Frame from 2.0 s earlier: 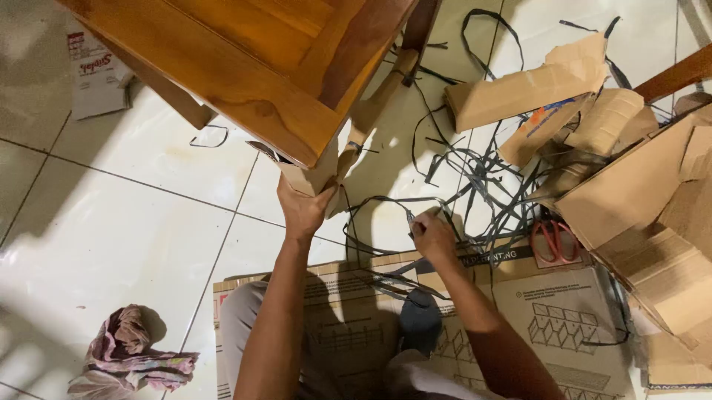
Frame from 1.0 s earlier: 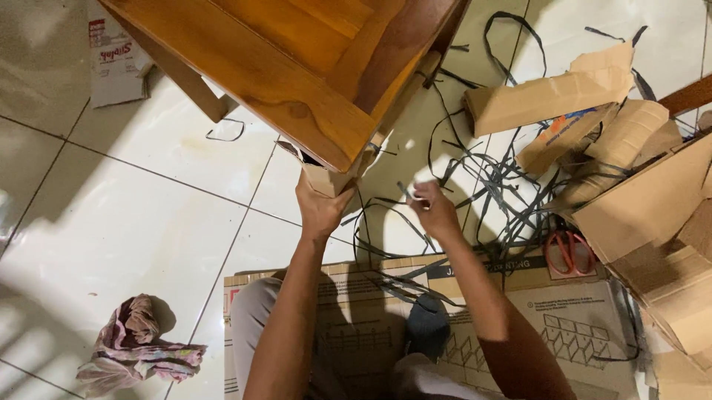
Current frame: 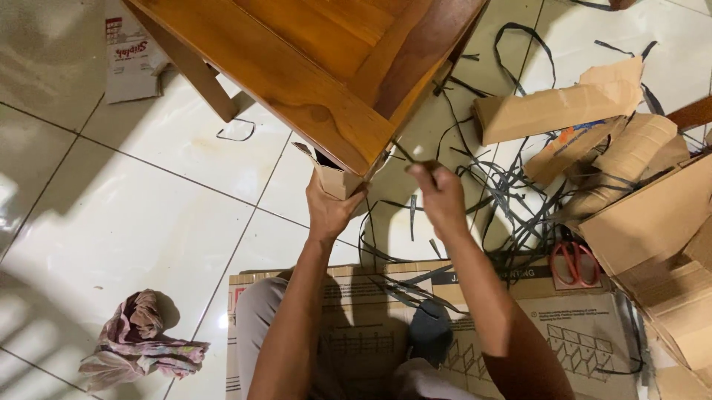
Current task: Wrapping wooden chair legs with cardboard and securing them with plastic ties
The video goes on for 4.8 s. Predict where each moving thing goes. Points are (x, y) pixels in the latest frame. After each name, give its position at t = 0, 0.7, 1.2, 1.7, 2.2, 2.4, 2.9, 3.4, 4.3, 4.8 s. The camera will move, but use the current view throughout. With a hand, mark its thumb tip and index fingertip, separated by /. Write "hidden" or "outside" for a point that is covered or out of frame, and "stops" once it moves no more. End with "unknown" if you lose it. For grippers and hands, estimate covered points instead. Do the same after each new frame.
black plastic tie: (412, 161) (391, 165) (373, 178) (297, 204) (305, 201) (306, 204) (299, 204) (304, 211) (351, 195) (350, 197)
left hand: (368, 193)/(345, 170) (365, 192)/(344, 169) (367, 194)/(346, 168) (329, 187)/(334, 146) (316, 164)/(318, 148) (315, 165)/(316, 151) (317, 165)/(316, 155) (323, 184)/(324, 186) (354, 193)/(345, 192) (353, 194)/(344, 191)
right hand: (416, 167)/(408, 170) (384, 157)/(389, 160) (355, 184)/(348, 184) (348, 201)/(342, 167) (340, 189)/(370, 162) (359, 189)/(383, 174) (367, 179)/(361, 191) (362, 190)/(349, 183) (361, 197)/(361, 203) (359, 196)/(353, 191)

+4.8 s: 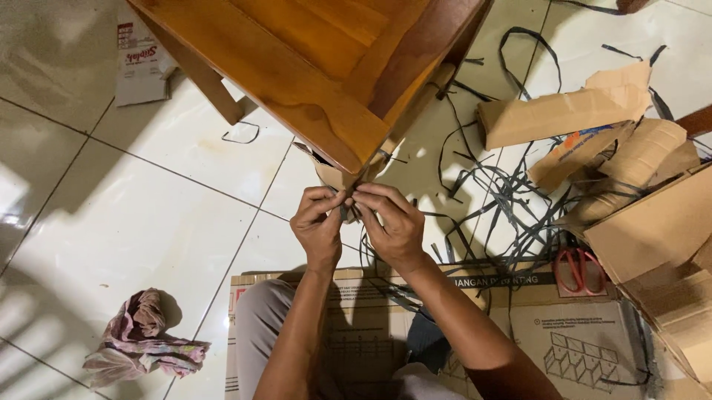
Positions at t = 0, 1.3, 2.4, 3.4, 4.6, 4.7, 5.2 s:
left hand: (352, 199)/(342, 195) (350, 197)/(348, 195) (348, 198)/(342, 206) (333, 203)/(338, 205) (326, 196)/(333, 207) (324, 197)/(331, 207) (320, 197)/(330, 206)
right hand: (356, 200)/(350, 195) (360, 198)/(359, 202) (356, 198)/(352, 194) (354, 194)/(352, 185) (358, 192)/(357, 213) (356, 190)/(365, 210) (365, 200)/(362, 206)

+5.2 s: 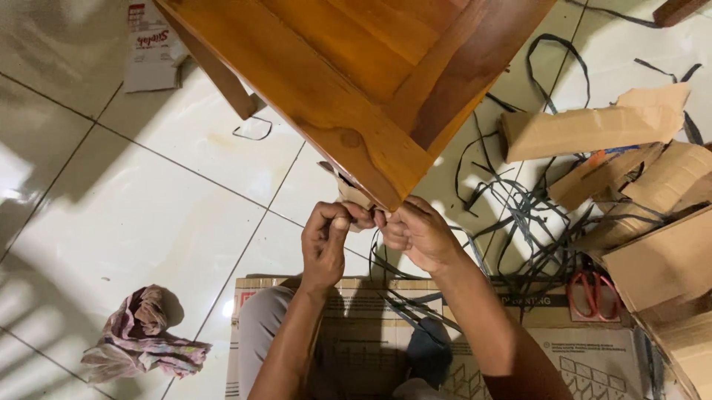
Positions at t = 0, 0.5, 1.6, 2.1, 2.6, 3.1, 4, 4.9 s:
left hand: (342, 215)/(351, 225) (345, 209)/(357, 220) (349, 210)/(360, 219) (353, 227)/(362, 236) (370, 232)/(377, 233) (364, 229)/(373, 226) (369, 218)/(352, 229) (365, 239)/(361, 239)
right hand: (385, 217)/(382, 223) (392, 229)/(378, 242) (385, 215)/(384, 213) (381, 215)/(376, 211) (381, 223)/(373, 213) (384, 217)/(375, 215) (383, 219)/(390, 222) (383, 223)/(376, 217)

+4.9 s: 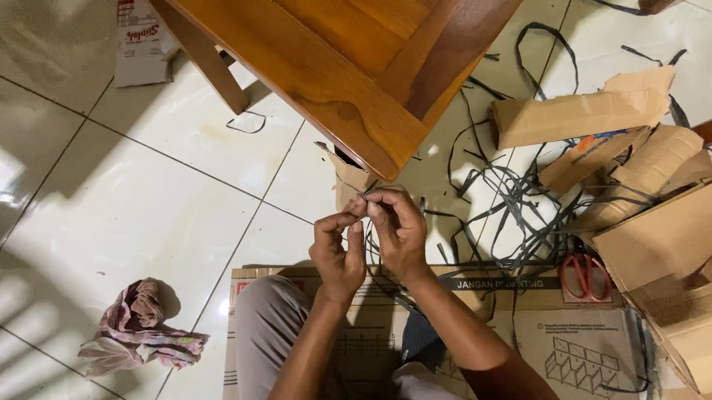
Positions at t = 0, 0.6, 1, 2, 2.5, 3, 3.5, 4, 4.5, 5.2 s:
left hand: (356, 220)/(353, 220) (345, 215)/(342, 210) (360, 207)/(357, 201) (348, 194)/(354, 193) (349, 200)/(347, 194) (357, 203)/(356, 199) (362, 200)/(358, 198) stops
right hand: (374, 203)/(367, 198) (374, 198)/(370, 196) (376, 198)/(371, 196) (376, 199)/(372, 201) (377, 204)/(373, 206) (370, 198)/(371, 195) (375, 200)/(372, 199) (377, 208)/(371, 208) (370, 213)/(367, 209) (362, 212)/(363, 228)

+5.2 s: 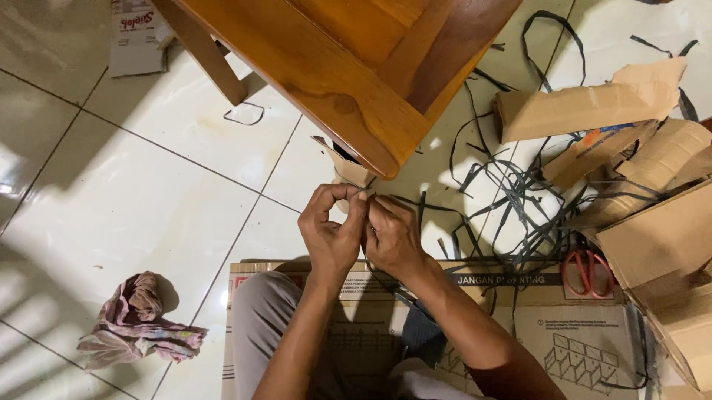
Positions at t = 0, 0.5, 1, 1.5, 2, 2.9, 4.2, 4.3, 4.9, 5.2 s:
folded cardboard sleeve: (350, 171) (350, 171) (350, 171) (350, 171) (352, 182) (369, 181) (369, 181) (369, 181) (369, 181) (358, 184)
black plastic tie: hidden hidden hidden hidden hidden (519, 228) (414, 253) (419, 254) (385, 238) (407, 199)
left hand: (359, 194)/(358, 198) (360, 195)/(358, 196) (362, 194)/(359, 196) (355, 208)/(323, 180) (376, 197)/(353, 170) (454, 299)/(453, 280) (426, 267)/(429, 275) (415, 266)/(422, 276) (379, 244)/(377, 243) (380, 197)/(340, 168)
right hand: (362, 209)/(364, 226) (358, 210)/(359, 228) (359, 220)/(358, 224) (376, 216)/(383, 195) (375, 218)/(374, 183) (510, 248)/(508, 238) (424, 258)/(419, 259) (423, 242)/(418, 250) (403, 225)/(396, 226) (410, 207)/(404, 203)

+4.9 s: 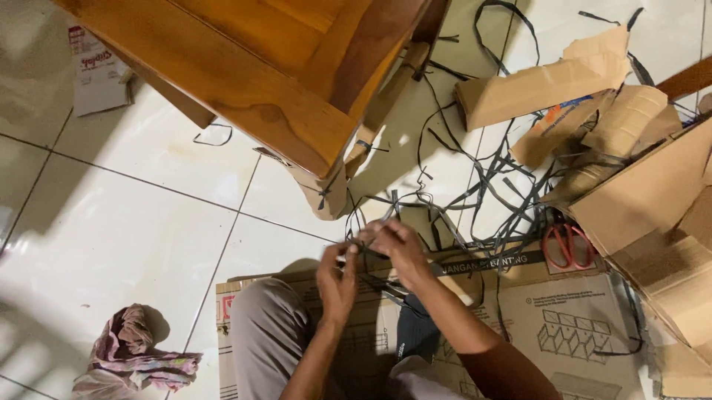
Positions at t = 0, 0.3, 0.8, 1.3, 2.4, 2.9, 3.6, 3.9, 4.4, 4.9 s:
black plastic tie: (358, 238) (374, 197) (355, 198) hidden hidden (280, 196) (289, 217) (297, 229) (311, 226) (318, 225)
left hand: (352, 244)/(351, 243) (348, 198)/(304, 175) (350, 204)/(320, 188) (347, 204)/(320, 175) (309, 176)/(316, 174) (299, 195)/(300, 194) (303, 212)/(304, 212) (310, 220)/(309, 219) (315, 218)/(317, 223) (316, 225)/(313, 221)
right hand: (373, 222)/(367, 224) (377, 203)/(372, 200) (343, 202)/(339, 182) (334, 228)/(327, 192) (336, 220)/(331, 189) (311, 206)/(330, 195) (330, 217)/(328, 219) (330, 219)/(328, 223) (324, 228)/(323, 224) (323, 225)/(321, 222)

